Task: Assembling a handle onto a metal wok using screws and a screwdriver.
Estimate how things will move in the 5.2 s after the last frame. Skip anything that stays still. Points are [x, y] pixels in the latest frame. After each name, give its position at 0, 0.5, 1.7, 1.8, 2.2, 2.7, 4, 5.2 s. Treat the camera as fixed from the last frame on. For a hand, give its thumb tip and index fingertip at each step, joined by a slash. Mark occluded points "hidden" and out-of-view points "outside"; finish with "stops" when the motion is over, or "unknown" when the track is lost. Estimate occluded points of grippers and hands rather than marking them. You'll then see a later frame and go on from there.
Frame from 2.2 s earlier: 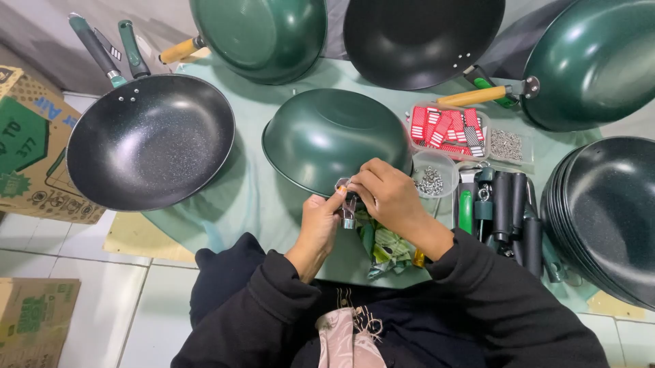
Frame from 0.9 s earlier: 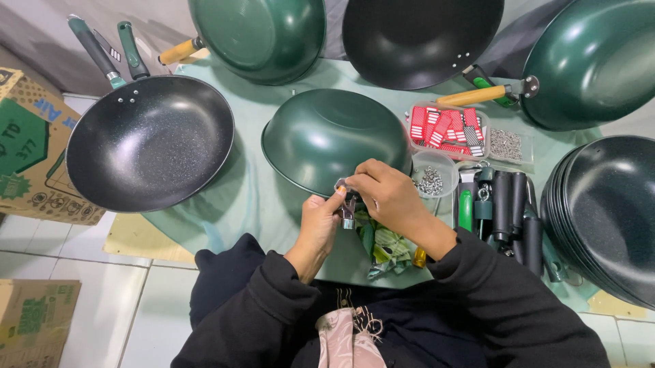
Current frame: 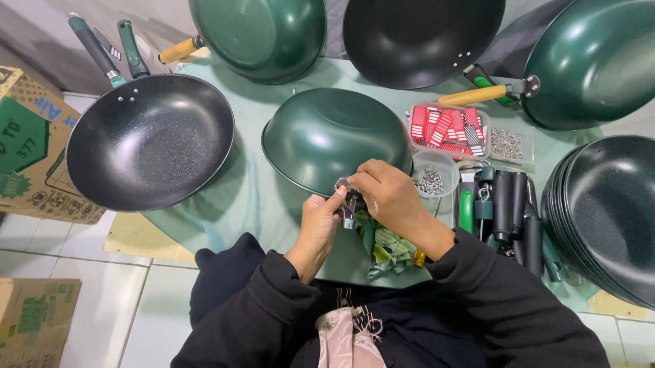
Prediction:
right hand: [351, 179]/[354, 182] [350, 180]/[353, 180] [348, 182]/[355, 180] [348, 181]/[356, 181] [349, 181]/[358, 182] [349, 182]/[362, 183] [452, 142]/[456, 140] [429, 164]/[428, 166]

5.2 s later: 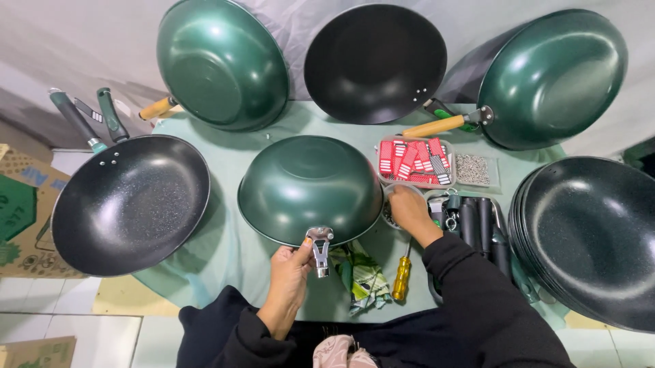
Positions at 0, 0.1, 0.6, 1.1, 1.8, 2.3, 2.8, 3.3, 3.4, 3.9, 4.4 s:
right hand: [396, 200]/[395, 201] [395, 201]/[395, 202] [398, 201]/[399, 200] [407, 201]/[403, 198] [405, 199]/[399, 198] [397, 205]/[393, 204] [391, 214]/[391, 210] [396, 204]/[395, 201] [393, 204]/[391, 201] [393, 211]/[390, 206] [390, 212]/[393, 207]

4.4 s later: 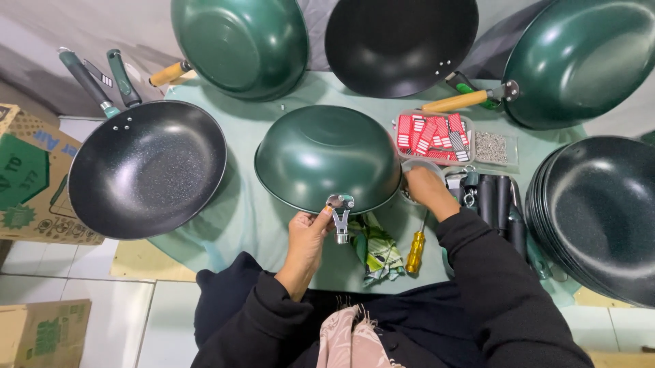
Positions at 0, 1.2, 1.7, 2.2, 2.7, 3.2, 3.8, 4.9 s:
right hand: [408, 189]/[411, 184] [373, 246]/[371, 242] [326, 238]/[330, 237] [337, 204]/[330, 194] [314, 209]/[303, 208] [342, 247]/[333, 249] [304, 233]/[304, 234] [433, 192]/[430, 192]

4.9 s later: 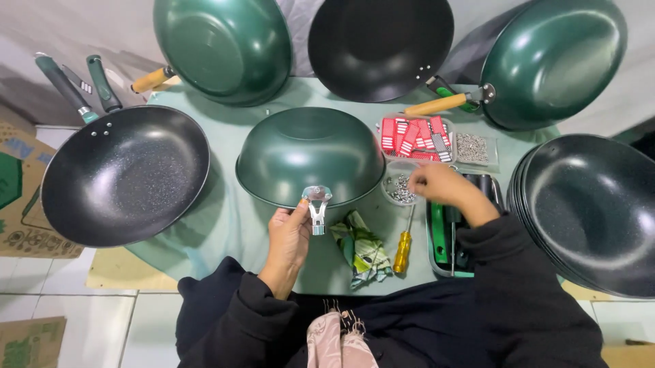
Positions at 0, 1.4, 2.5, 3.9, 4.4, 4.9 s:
right hand: [415, 188]/[412, 188] [401, 181]/[402, 179] [400, 182]/[398, 179] [401, 179]/[401, 177] [401, 176]/[399, 176] [367, 168]/[360, 163]

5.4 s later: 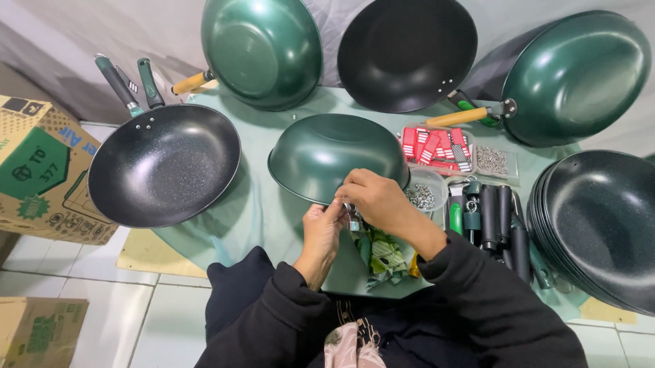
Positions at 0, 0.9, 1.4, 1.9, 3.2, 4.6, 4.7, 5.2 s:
right hand: [341, 192]/[340, 195] [340, 192]/[349, 190] [339, 196]/[353, 196] [346, 189]/[345, 194] [354, 183]/[350, 183] [345, 192]/[348, 190] [348, 186]/[349, 184] [346, 188]/[347, 190]

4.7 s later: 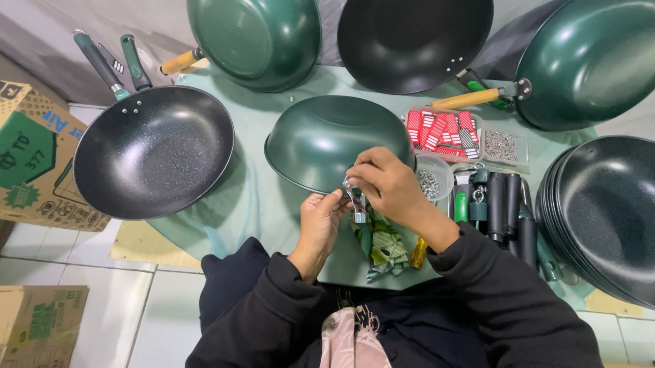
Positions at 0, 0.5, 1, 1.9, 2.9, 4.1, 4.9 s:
right hand: [348, 178]/[350, 176] [347, 180]/[348, 182] [352, 173]/[352, 171] [352, 173]/[355, 175] [346, 173]/[360, 181] [346, 184]/[360, 182] [354, 187]/[360, 187]

